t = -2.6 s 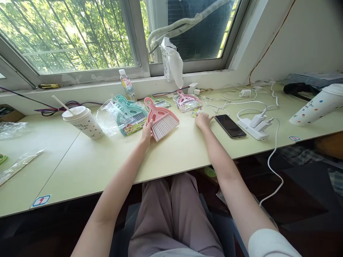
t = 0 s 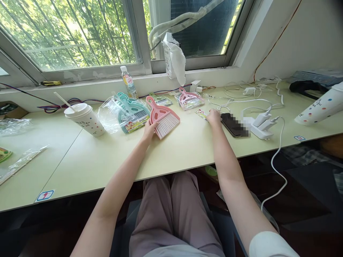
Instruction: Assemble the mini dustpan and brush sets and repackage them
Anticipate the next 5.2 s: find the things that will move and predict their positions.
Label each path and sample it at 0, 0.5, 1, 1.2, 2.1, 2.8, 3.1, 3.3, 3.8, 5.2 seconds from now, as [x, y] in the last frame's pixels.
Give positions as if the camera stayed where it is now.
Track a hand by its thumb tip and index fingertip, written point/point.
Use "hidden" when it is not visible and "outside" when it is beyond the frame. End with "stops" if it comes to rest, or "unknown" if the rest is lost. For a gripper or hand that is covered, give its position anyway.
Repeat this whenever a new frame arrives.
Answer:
pink dustpan and brush set: [162, 118] [163, 118] [163, 115] [167, 115] [157, 111] [157, 113] [158, 112] [158, 112] [161, 112] [163, 114]
colorful paper label: hidden [205, 114] [179, 117] [173, 130] [165, 118] [166, 119] [168, 119] [168, 118] [172, 116] [172, 116]
clear plastic bag: [110, 115] [110, 115] [110, 115] [110, 115] [110, 115] [110, 115] [110, 115] [110, 115] [110, 115] [136, 109]
left hand: [158, 123]/[157, 118] [158, 123]/[157, 118] [161, 117]/[161, 118] [165, 120]/[163, 117] [158, 119]/[152, 111] [160, 120]/[154, 114] [161, 120]/[155, 113] [162, 120]/[155, 112] [135, 119]/[125, 113] [144, 121]/[144, 118]

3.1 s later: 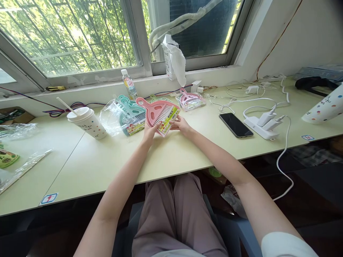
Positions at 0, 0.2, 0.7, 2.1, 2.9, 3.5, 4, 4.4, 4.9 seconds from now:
pink dustpan and brush set: [159, 114] [159, 113] [162, 113] [163, 115] [162, 119] [161, 118] [166, 111] [163, 113] [162, 114]
colorful paper label: [169, 120] [169, 120] [173, 118] [173, 117] [172, 119] [172, 119] [176, 115] [173, 116] [171, 117]
clear plastic bag: [111, 117] [111, 117] [111, 117] [137, 111] [136, 111] [131, 102] [135, 98] [139, 104] [146, 101]
left hand: [162, 122]/[156, 115] [163, 122]/[156, 114] [136, 121]/[126, 115] [145, 123]/[145, 120] [141, 124]/[142, 124] [130, 117]/[130, 115] [138, 114]/[135, 109] [135, 111]/[131, 108] [147, 115]/[142, 108]
right hand: [167, 121]/[170, 118] [167, 120]/[171, 117] [170, 119]/[173, 115] [171, 119]/[174, 116] [172, 122]/[173, 117] [173, 121]/[172, 116] [175, 117]/[177, 113] [172, 118]/[173, 114] [170, 119]/[172, 115]

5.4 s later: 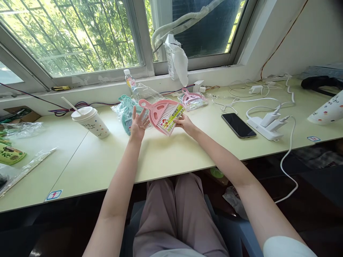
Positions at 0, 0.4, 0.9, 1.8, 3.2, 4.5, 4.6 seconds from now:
clear plastic bag: [146, 100] [144, 104] [152, 104] [159, 102] [161, 103] [159, 115] [159, 117]
left hand: [139, 112]/[135, 106] [137, 112]/[135, 107] [152, 118]/[150, 115] [164, 123]/[162, 116] [170, 125]/[165, 117] [164, 125]/[161, 113] [163, 126]/[166, 117]

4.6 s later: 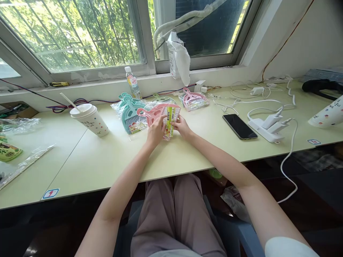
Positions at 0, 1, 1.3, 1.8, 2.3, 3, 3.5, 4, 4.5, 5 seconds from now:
pink dustpan and brush set: [162, 115] [157, 120] [157, 120] [165, 113] [170, 110] [164, 112] [164, 111] [164, 112] [165, 112] [169, 107]
colorful paper label: [169, 122] [168, 127] [168, 126] [174, 118] [179, 115] [174, 116] [175, 117] [175, 118] [175, 116] [177, 114]
clear plastic bag: [160, 116] [150, 125] [150, 125] [161, 110] [166, 111] [165, 114] [165, 114] [165, 115] [166, 114] [169, 109]
left hand: [164, 125]/[167, 116] [165, 125]/[165, 117] [163, 125]/[165, 116] [167, 124]/[166, 112] [160, 117]/[149, 110] [167, 123]/[162, 119] [166, 123]/[162, 118] [168, 126]/[163, 116] [168, 123]/[162, 116] [165, 118]/[162, 114]
right hand: [169, 123]/[172, 116] [166, 127]/[166, 119] [167, 126]/[166, 119] [173, 119]/[174, 114] [178, 116]/[180, 112] [174, 116]/[176, 113] [172, 119]/[175, 114] [171, 120]/[176, 114] [174, 117]/[177, 113] [176, 115]/[180, 111]

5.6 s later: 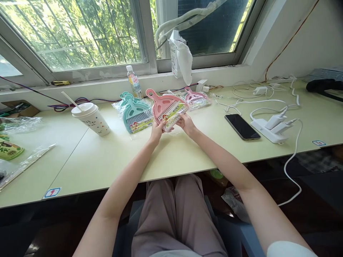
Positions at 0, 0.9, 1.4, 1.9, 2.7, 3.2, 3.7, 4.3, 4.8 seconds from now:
pink dustpan and brush set: [167, 109] [166, 115] [169, 113] [176, 106] [158, 120] [142, 114] [140, 114] [138, 113] [135, 112]
colorful paper label: [175, 116] [174, 119] [173, 121] [177, 114] [161, 126] [145, 121] [144, 119] [143, 118] [140, 117]
clear plastic bag: [168, 110] [168, 116] [170, 115] [176, 107] [158, 121] [142, 115] [140, 115] [138, 114] [136, 113]
green dustpan and brush set: hidden [162, 101] [162, 101] [162, 101] [162, 101] [162, 101] [162, 101] [162, 100] [172, 116]
clear plastic bag: hidden [165, 102] [165, 102] [165, 102] [165, 102] [165, 102] [165, 102] [164, 103] [172, 118]
left hand: [168, 122]/[164, 116] [161, 123]/[161, 122] [167, 129]/[165, 121] [157, 127]/[156, 119] [136, 123]/[135, 123] [136, 116]/[123, 115] [151, 126]/[152, 125] [148, 125]/[149, 125] [146, 123]/[147, 123]
right hand: [176, 113]/[177, 113] [183, 111]/[181, 110] [183, 113]/[186, 103] [188, 111]/[190, 108] [172, 120]/[171, 116] [158, 117]/[157, 115] [156, 114]/[156, 114] [156, 111]/[157, 107] [171, 117]/[170, 118]

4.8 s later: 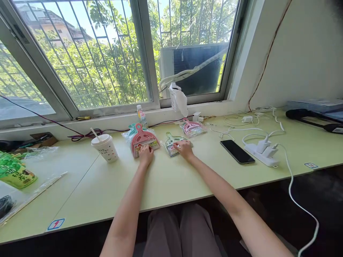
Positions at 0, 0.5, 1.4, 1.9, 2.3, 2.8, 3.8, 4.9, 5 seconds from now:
colorful paper label: [147, 145] [147, 144] [144, 151] [144, 151] [144, 151] hidden hidden hidden hidden
green dustpan and brush set: [174, 145] [176, 147] [168, 144] [164, 141] [169, 142] [169, 143] [175, 148] [176, 136] [175, 139]
clear plastic bag: [174, 145] [175, 148] [166, 144] [163, 140] [166, 140] [165, 141] [160, 149] [141, 143] [141, 143]
left hand: [151, 150]/[152, 150] [153, 148]/[155, 150] [162, 144]/[161, 142] [156, 143]/[156, 140] [156, 142]/[162, 143] [152, 139]/[156, 140] [156, 142]/[153, 143] [168, 144]/[168, 144] [168, 144]/[169, 144]
right hand: [174, 145]/[173, 145] [188, 145]/[186, 144] [177, 141]/[176, 136] [175, 142]/[175, 145] [175, 142]/[180, 139] [174, 141]/[177, 137] [181, 143]/[180, 137] [183, 137]/[185, 133] [180, 138]/[182, 134]

